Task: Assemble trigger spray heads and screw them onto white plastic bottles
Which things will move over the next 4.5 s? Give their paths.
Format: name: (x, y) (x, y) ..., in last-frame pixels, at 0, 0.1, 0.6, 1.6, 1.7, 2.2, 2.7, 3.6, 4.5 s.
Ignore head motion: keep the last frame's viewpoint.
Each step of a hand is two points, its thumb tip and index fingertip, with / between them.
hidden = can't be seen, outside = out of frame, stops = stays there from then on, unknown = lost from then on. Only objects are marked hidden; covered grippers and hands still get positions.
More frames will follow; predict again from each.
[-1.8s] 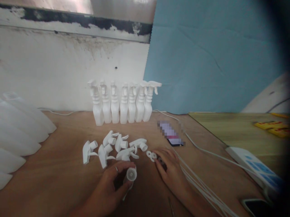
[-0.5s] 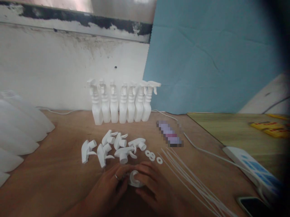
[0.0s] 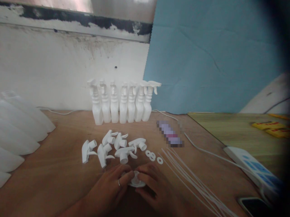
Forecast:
white trigger spray head: (136, 181) (137, 182) (137, 180) (136, 175) (136, 175) (135, 176) stops
thin translucent dip tube: hidden hidden hidden hidden hidden (198, 175) (209, 174) (179, 136) (164, 156)
left hand: (125, 181)/(136, 176) (125, 181)/(137, 176) (131, 186)/(138, 178) (130, 181)/(133, 172) (129, 182)/(134, 170) (128, 183)/(133, 165) (129, 183)/(134, 165) (129, 184)/(135, 167) (130, 184)/(135, 174)
right hand: (139, 188)/(135, 177) (138, 188)/(134, 178) (140, 185)/(134, 177) (172, 153)/(172, 156) (172, 152)/(171, 156) (177, 149)/(174, 143) (191, 143)/(187, 140) (140, 162)/(145, 169) (134, 170)/(140, 179)

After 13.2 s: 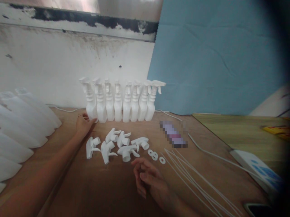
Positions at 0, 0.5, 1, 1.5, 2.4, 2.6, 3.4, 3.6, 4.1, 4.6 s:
white trigger spray head: (127, 152) (127, 152) (128, 152) (138, 172) (138, 183) (138, 183) (133, 179) (131, 170) stops
small white ring gasket: (155, 157) (156, 156) (154, 158) (140, 172) hidden hidden hidden hidden hidden hidden
left hand: (97, 118)/(88, 116) (91, 140)/(87, 135) (121, 161)/(126, 148) (136, 178)/(138, 171) (133, 188)/(141, 179) (132, 187)/(140, 177) (129, 184)/(132, 179) (125, 175)/(127, 169) (125, 173)/(130, 167) (129, 174)/(125, 164)
right hand: (140, 174)/(134, 165) (153, 156)/(148, 152) (155, 153)/(153, 155) (150, 173)/(141, 170) (142, 188)/(137, 175) (142, 189)/(137, 175) (137, 190)/(131, 172) (155, 160)/(150, 150) (170, 152)/(171, 159) (189, 135)/(187, 129)

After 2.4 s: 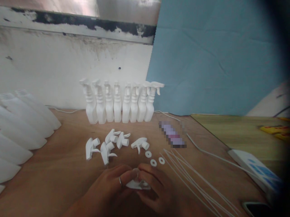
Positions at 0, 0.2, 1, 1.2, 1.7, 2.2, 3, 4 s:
white trigger spray head: (138, 183) (137, 183) (133, 179) (131, 170) (131, 170) (130, 170) (130, 185) (133, 191)
thin translucent dip tube: hidden hidden hidden hidden hidden (212, 139) (164, 152) (163, 148)
left hand: (132, 188)/(140, 179) (132, 187)/(140, 177) (128, 184)/(132, 179) (125, 176)/(127, 169) (125, 174)/(130, 168) (128, 175)/(125, 164) (129, 186)/(133, 179) (130, 194)/(136, 183)
right hand: (142, 188)/(136, 175) (141, 189)/(136, 175) (137, 190)/(131, 172) (154, 160)/(149, 151) (169, 152)/(170, 159) (187, 135)/(186, 129) (147, 165)/(145, 172) (141, 173)/(141, 179)

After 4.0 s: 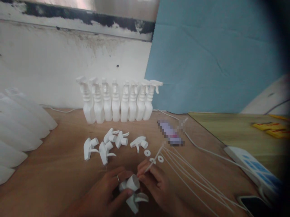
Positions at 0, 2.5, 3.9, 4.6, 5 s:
white trigger spray head: (133, 191) (191, 143) (198, 143) (158, 163) (158, 164)
white plastic bottle: hidden (93, 152) (98, 157) (113, 177) (114, 178)
thin translucent dip tube: (162, 146) (154, 138) (158, 143) hidden hidden
left hand: (130, 193)/(135, 182) (87, 164)/(77, 139) (85, 166)/(89, 149) (96, 184)/(105, 166) (97, 186)/(107, 169)
right hand: (140, 173)/(140, 178) (194, 139)/(192, 138) (203, 139)/(201, 139) (158, 168)/(151, 158) (152, 168)/(148, 161)

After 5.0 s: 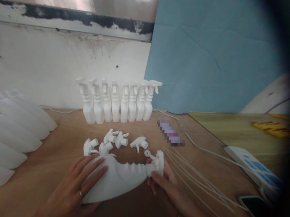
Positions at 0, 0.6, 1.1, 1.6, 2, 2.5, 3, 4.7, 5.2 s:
white trigger spray head: (158, 165) (158, 166) (158, 166) (158, 166) (161, 167) (164, 177) (168, 185) hidden (69, 82)
white plastic bottle: (114, 179) (115, 179) (115, 179) (115, 179) (118, 181) (119, 187) (122, 189) hidden (79, 110)
left hand: (97, 187)/(107, 169) (97, 187)/(107, 169) (97, 188)/(108, 170) (99, 189)/(108, 170) (99, 191)/(108, 188) (100, 195)/(108, 185) (103, 199)/(111, 186) unknown
right hand: (152, 169)/(148, 161) (151, 169)/(147, 158) (151, 169)/(148, 160) (150, 171)/(149, 157) (152, 170)/(149, 161) (155, 174)/(151, 163) (158, 180)/(153, 170) (155, 169)/(146, 162) (153, 168)/(145, 160)

